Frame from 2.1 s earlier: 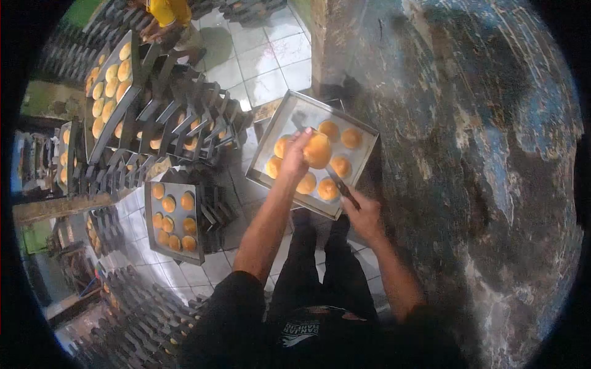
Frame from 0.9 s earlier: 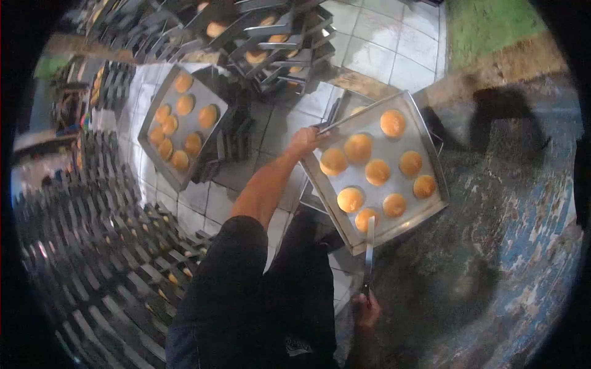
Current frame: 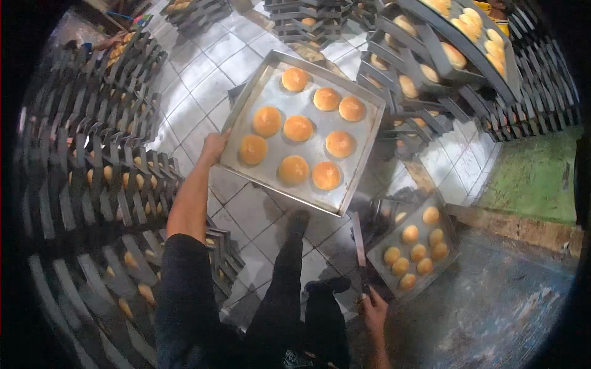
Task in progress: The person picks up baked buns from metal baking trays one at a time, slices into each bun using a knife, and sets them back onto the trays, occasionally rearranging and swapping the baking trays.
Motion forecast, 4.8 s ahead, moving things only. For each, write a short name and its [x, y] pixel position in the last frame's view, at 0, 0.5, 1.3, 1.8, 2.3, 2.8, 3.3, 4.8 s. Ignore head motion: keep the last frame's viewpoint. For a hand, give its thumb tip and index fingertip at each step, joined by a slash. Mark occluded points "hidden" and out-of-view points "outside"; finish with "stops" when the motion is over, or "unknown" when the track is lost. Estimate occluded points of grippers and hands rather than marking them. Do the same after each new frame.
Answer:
long knife with black handle: [360, 254] [359, 250] [416, 314] [415, 281] [333, 157] [374, 140] [357, 44] [288, 2]
metal baking tray of buns: [301, 132] [307, 114] [357, 90] stops
metal baking tray of buns: [414, 249] [414, 249] [411, 253] [316, 165] [282, 111] stops
round golden bun: [407, 281] [407, 281] [404, 292] [367, 216] [320, 118] [330, 122] [303, 16] outside
round golden bun: [425, 267] [425, 267] [423, 274] [360, 167] [310, 93] [315, 95] stops
round golden bun: [440, 251] [440, 251] [442, 260] [361, 132] [290, 62] [301, 60] stops
round golden bun: [436, 237] [436, 237] [436, 245] [323, 127] [267, 70] [272, 64] stops
round golden bun: [430, 215] [430, 215] [426, 218] [267, 119] [237, 82] stops
round golden bun: [410, 233] [410, 233] [400, 239] [270, 169] [247, 116] stops
left hand: [231, 129]/[225, 145] [279, 120]/[267, 105] [366, 252]/[356, 252] [250, 224]/[249, 231] [236, 153]/[226, 155] [339, 131]/[324, 112] [270, 29]/[298, 38] outside
right hand: [364, 295]/[367, 285] [357, 285]/[360, 280] [401, 344]/[403, 336] [411, 320]/[406, 311] [347, 205]/[341, 204] [384, 189]/[379, 185] [387, 102]/[380, 96] [358, 79]/[354, 48]

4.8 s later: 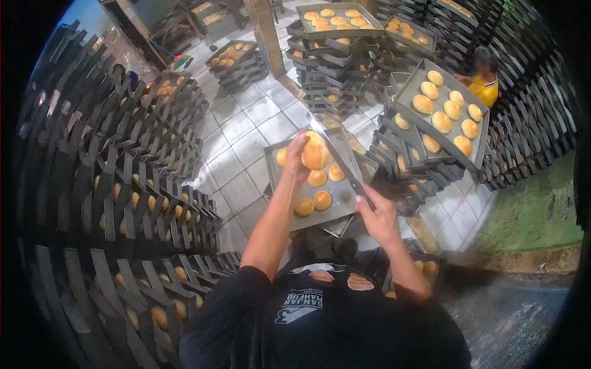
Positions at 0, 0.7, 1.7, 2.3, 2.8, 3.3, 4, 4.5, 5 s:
long knife with black handle: [341, 164] [352, 169] [348, 171] [342, 156] [350, 176] [359, 192] [382, 241] [378, 222] [353, 157]
round golden bun: [314, 151] [323, 155] [326, 164] [332, 157] [336, 166] [347, 177] [346, 196] stops
round golden bun: [337, 172] [337, 172] [337, 172] [337, 172] [337, 172] [337, 172] [337, 172] [344, 176] [321, 148]
left hand: [306, 136]/[313, 133] [317, 139]/[322, 135] [326, 147]/[331, 142] [317, 141]/[321, 138] [331, 149]/[332, 149] [342, 157]/[345, 156] [344, 177]/[341, 179] [348, 182]/[341, 166] [308, 135]/[320, 136]
right hand: [360, 199]/[361, 184] [370, 203]/[370, 189] [368, 205]/[368, 192] [357, 186]/[354, 174] [364, 202]/[363, 190] [368, 212]/[367, 206] [390, 262]/[390, 259] [386, 243]/[386, 241] [364, 190]/[365, 178]

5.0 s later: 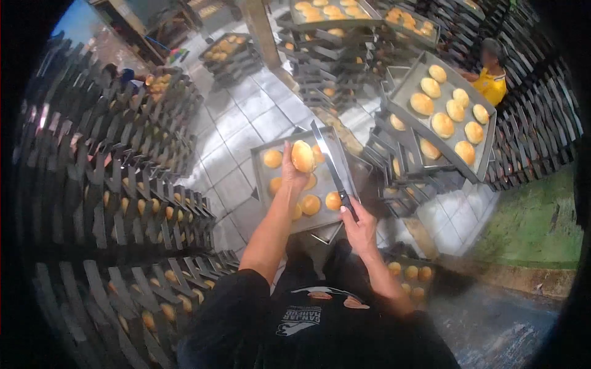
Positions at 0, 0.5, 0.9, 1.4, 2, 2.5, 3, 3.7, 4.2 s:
long knife with black handle: [333, 171] [325, 186] [335, 186] [349, 175] [357, 186] [357, 190] [347, 191] [362, 236] [356, 196]
round golden bun: [302, 156] [297, 151] [309, 155] [332, 172] [330, 167] [336, 172] [333, 178] [337, 173] [337, 173]
left hand: [287, 142]/[301, 143] [281, 133]/[293, 134] [293, 136]/[305, 138] [329, 151]/[333, 153] [335, 145]/[337, 151] [341, 150]/[345, 155] [329, 151]/[337, 159] [326, 143]/[315, 139] [327, 158]/[318, 152]
right hand: [344, 209]/[347, 195] [340, 229]/[345, 213] [348, 224]/[353, 207] [359, 211]/[364, 197] [371, 224]/[373, 209] [369, 221]/[370, 208] [357, 216]/[358, 206] [368, 259]/[371, 257] [358, 211]/[360, 205]

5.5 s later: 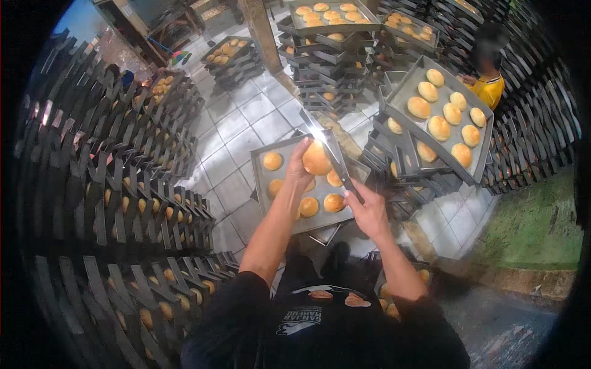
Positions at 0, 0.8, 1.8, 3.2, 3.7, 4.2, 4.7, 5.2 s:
long knife with black handle: [332, 157] [334, 166] [335, 196] [307, 164] [318, 173] [323, 166] [328, 171] [323, 162]
round golden bun: [298, 157] [298, 157] [298, 157] [278, 146] [286, 150] [300, 155] [297, 153] [312, 168]
left hand: [305, 139]/[313, 140] [311, 140]/[319, 143] [304, 150]/[314, 156] [264, 134]/[274, 132] [272, 137]/[282, 134] [291, 142]/[299, 138] [290, 142]/[299, 136] [310, 154]/[315, 148]
right hand: [348, 196]/[350, 184] [349, 195]/[351, 184] [348, 225]/[350, 218] [325, 200]/[328, 187] [337, 212]/[340, 198] [340, 203]/[343, 190] [348, 206]/[350, 193] [343, 197]/[343, 184]

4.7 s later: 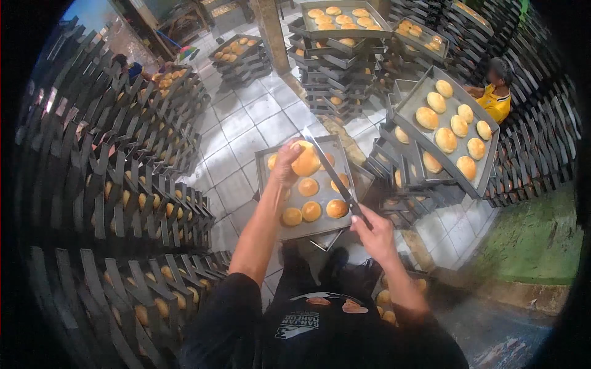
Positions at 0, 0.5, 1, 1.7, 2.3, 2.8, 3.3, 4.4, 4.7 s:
long knife with black handle: [336, 178] [332, 169] [327, 168] [319, 182] [314, 174] [312, 182] [329, 221] [310, 177] [316, 180]
round golden bun: [306, 159] [320, 174] [317, 174] [309, 176] [308, 172] [309, 172] [305, 161] stops
round golden bun: [273, 161] [273, 161] [273, 161] [273, 161] [273, 161] [273, 161] [278, 162] [276, 147] [286, 150]
left hand: [300, 147]/[309, 141] [319, 159]/[323, 154] [316, 158]/[319, 156] [305, 159]/[307, 162] [295, 156]/[304, 158] [293, 159]/[305, 161] [277, 158]/[266, 157] [258, 136]/[272, 133] [268, 137]/[282, 136]
right hand: [355, 215]/[357, 201] [350, 205]/[351, 192] [340, 200]/[342, 189] [328, 208]/[330, 200] [320, 196]/[323, 189] [316, 201]/[318, 198] [334, 245]/[337, 243] [325, 213]/[328, 196] [335, 219]/[337, 204]

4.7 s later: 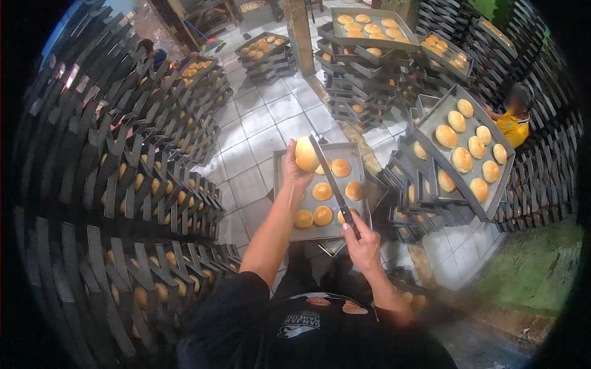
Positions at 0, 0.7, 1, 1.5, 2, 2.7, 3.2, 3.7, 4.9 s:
long knife with black handle: [333, 186] [331, 188] [333, 180] [330, 198] [322, 198] [301, 179] [322, 227] [327, 218] [328, 188]
round golden bun: [307, 154] [304, 161] [313, 167] [305, 171] [300, 172] [300, 172] [293, 167] [294, 169] hidden
round golden bun: [296, 192] [296, 192] [296, 192] [296, 192] [296, 192] [296, 192] [296, 192] [302, 194] [307, 167]
left hand: [290, 139]/[304, 140] [290, 148]/[302, 143] [304, 154]/[313, 151] [304, 157]/[309, 155] [300, 157]/[305, 153] [293, 160]/[299, 160] [285, 160]/[281, 164] [306, 196]/[295, 189] [293, 152]/[305, 151]
right hand: [347, 227]/[351, 212] [344, 227]/[349, 212] [346, 215]/[349, 200] [343, 231]/[344, 218] [330, 228]/[334, 215] [304, 196]/[308, 188] [326, 250]/[330, 247] [330, 242]/[335, 235] [339, 227]/[343, 213]

